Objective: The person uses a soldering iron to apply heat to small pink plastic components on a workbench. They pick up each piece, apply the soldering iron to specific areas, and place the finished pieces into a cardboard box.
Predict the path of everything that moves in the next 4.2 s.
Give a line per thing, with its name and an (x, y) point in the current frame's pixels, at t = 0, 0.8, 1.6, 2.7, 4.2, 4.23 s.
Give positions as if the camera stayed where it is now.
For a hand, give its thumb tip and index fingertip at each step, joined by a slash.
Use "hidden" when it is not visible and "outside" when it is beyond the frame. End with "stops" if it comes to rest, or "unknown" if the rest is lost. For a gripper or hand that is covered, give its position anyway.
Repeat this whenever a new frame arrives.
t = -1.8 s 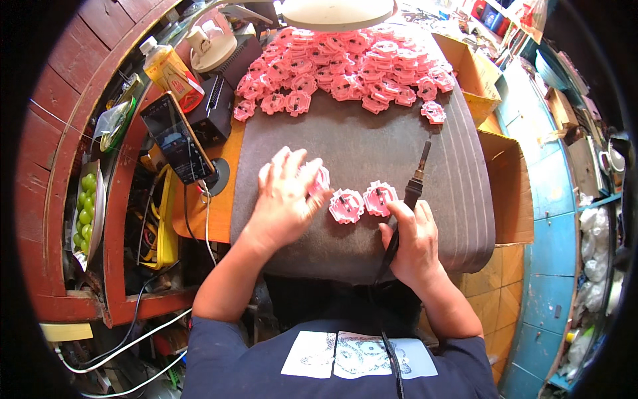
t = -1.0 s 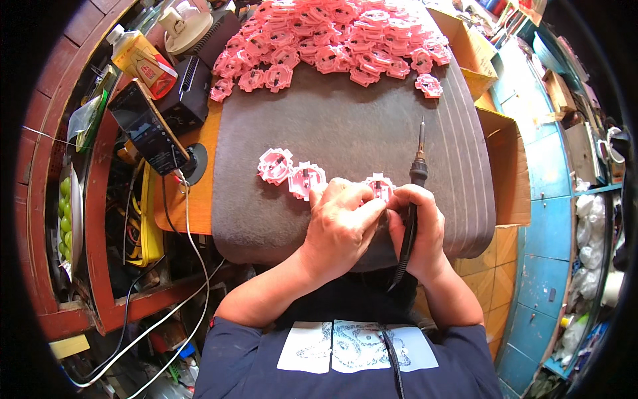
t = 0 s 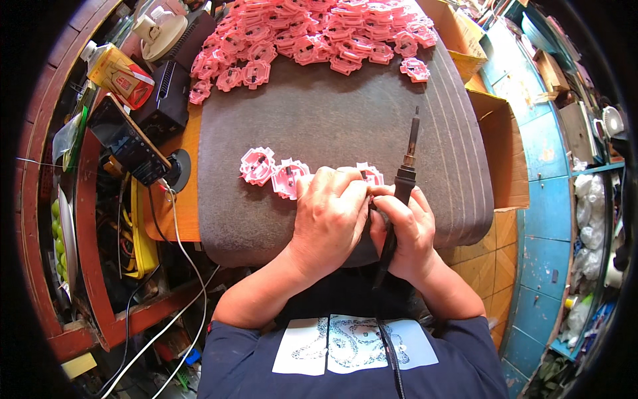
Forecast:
black soldering iron: (405, 180) (431, 208) (406, 236) (405, 236) (425, 181) (422, 181)
right hand: (372, 220)/(375, 196) (415, 264)/(436, 216) (402, 260)/(409, 245) (404, 260)/(409, 246) (405, 218)/(405, 198) (402, 217)/(401, 198)

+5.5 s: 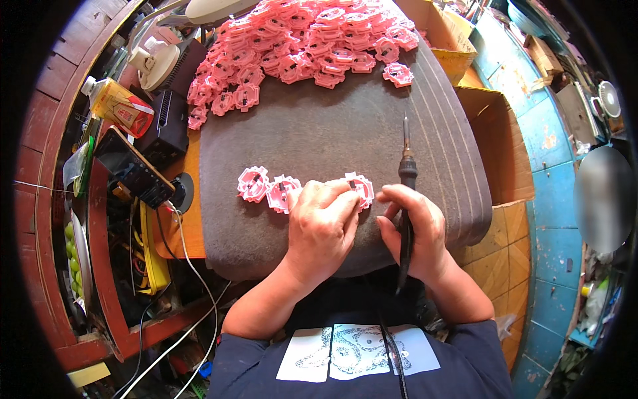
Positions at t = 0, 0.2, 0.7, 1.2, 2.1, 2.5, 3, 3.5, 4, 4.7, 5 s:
black soldering iron: (408, 171) (384, 151) (368, 151) (461, 150) (375, 176) (378, 176) (380, 203) (405, 210) (387, 260) stops
pink plastic component: (359, 190) (361, 190) (361, 193) (410, 168) stops
pink plastic component: hidden hidden hidden (328, 207) (341, 203) (343, 205) (345, 206) stops
left hand: (355, 211)/(357, 198) (356, 210)/(358, 197) (353, 208)/(356, 197) (331, 233)/(328, 213) (346, 229)/(348, 215) (346, 227)/(346, 217) stops
right hand: (382, 220)/(383, 188) (366, 208)/(366, 170) (360, 207)/(354, 175) (411, 195)/(429, 163) (355, 222)/(354, 196) (357, 223)/(354, 194) (358, 248)/(350, 226) (376, 266)/(383, 227) (388, 287)/(386, 270) stops

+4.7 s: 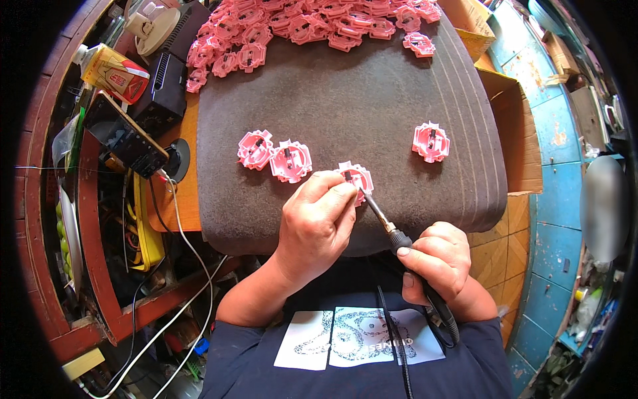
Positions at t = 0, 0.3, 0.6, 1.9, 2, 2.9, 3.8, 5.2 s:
black soldering iron: (400, 240) (399, 242) (396, 241) (503, 246) (506, 297) (505, 323) (405, 152) (369, 165)
pink plastic component: (355, 183) (356, 182) hidden (351, 184) (354, 184) (352, 184) (355, 183) (395, 155)
pink plastic component: (290, 162) (290, 162) (290, 162) (290, 162) (290, 162) (290, 162) (290, 162) (328, 183)
right hand: (401, 268)/(400, 252) (400, 268)/(398, 252) (397, 266)/(396, 251) (486, 355)/(510, 305) outside/(507, 365) outside (369, 210)/(373, 178) (349, 214)/(335, 194)

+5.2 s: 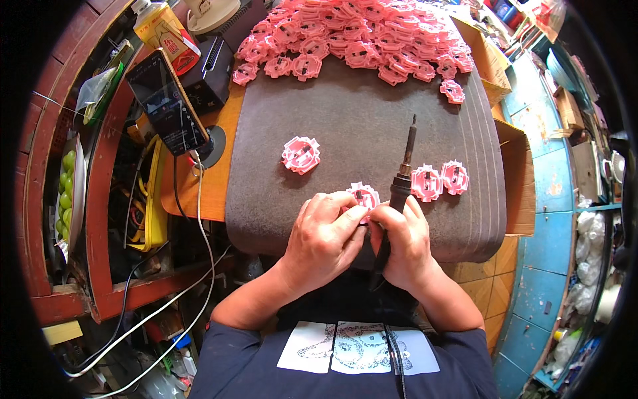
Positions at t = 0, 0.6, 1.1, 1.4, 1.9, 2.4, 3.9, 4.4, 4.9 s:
black soldering iron: (401, 189) (408, 176) (404, 200) (421, 207) (402, 259) (397, 260) (435, 217) (402, 176) (391, 168)
right hand: (372, 229)/(370, 208) (380, 218)/(383, 198) (370, 240)/(369, 221) (379, 246)/(392, 226) (395, 286)/(399, 265) (394, 285)/(396, 265) (406, 249)/(417, 229) (373, 229)/(376, 189) (368, 225)/(369, 183)

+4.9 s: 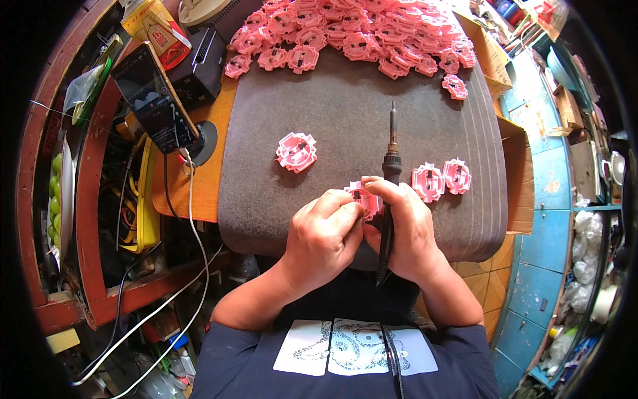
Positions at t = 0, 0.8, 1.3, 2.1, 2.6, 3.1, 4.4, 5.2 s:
black soldering iron: (392, 167) (388, 171) (388, 171) (440, 191) (371, 188) (387, 175) (382, 193) (386, 257)
pink plastic component: (363, 199) (361, 200) (363, 200) (417, 172) stops
pink plastic component: (296, 152) (296, 152) (296, 152) (337, 197) (343, 200) stops
left hand: (360, 220)/(360, 210) (357, 218)/(361, 208) (359, 220)/(361, 209) (331, 224)/(329, 197) (327, 230)/(339, 210) (345, 223)/(353, 208) (344, 216)/(350, 201) (341, 217)/(344, 209)
right hand: (367, 225)/(369, 183) (366, 226)/(364, 189) (367, 226)/(365, 189) (388, 230)/(408, 203) (343, 233)/(336, 204) (356, 219)/(361, 192) (355, 232)/(354, 211) (380, 285)/(384, 267)

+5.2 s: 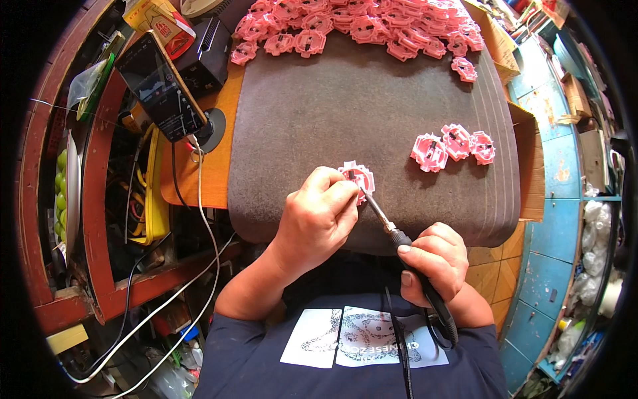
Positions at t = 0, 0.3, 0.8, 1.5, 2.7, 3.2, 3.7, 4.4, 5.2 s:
black soldering iron: (401, 239) (400, 240) (399, 239) (419, 201) (429, 198) (487, 220) (532, 244) (537, 112) (467, 24)
pink plastic component: (356, 182) (356, 181) (355, 182) (356, 182) (354, 183) (368, 180) (535, 153) hidden hidden
left hand: (353, 200)/(356, 192) (353, 201)/(356, 192) (354, 199)/(357, 192) (354, 200)/(356, 190) (349, 197)/(350, 191) (394, 202)/(371, 137) (529, 157)/(533, 120) (421, 129)/(421, 110) (456, 4)/outside
right hand: (395, 268)/(399, 249) (396, 266)/(399, 248) (397, 266)/(399, 247) (404, 231)/(414, 210) (403, 229)/(408, 215) (460, 240)/(475, 234) (503, 255)/(519, 250) (504, 132)/(525, 109) (449, 18)/(464, 13)

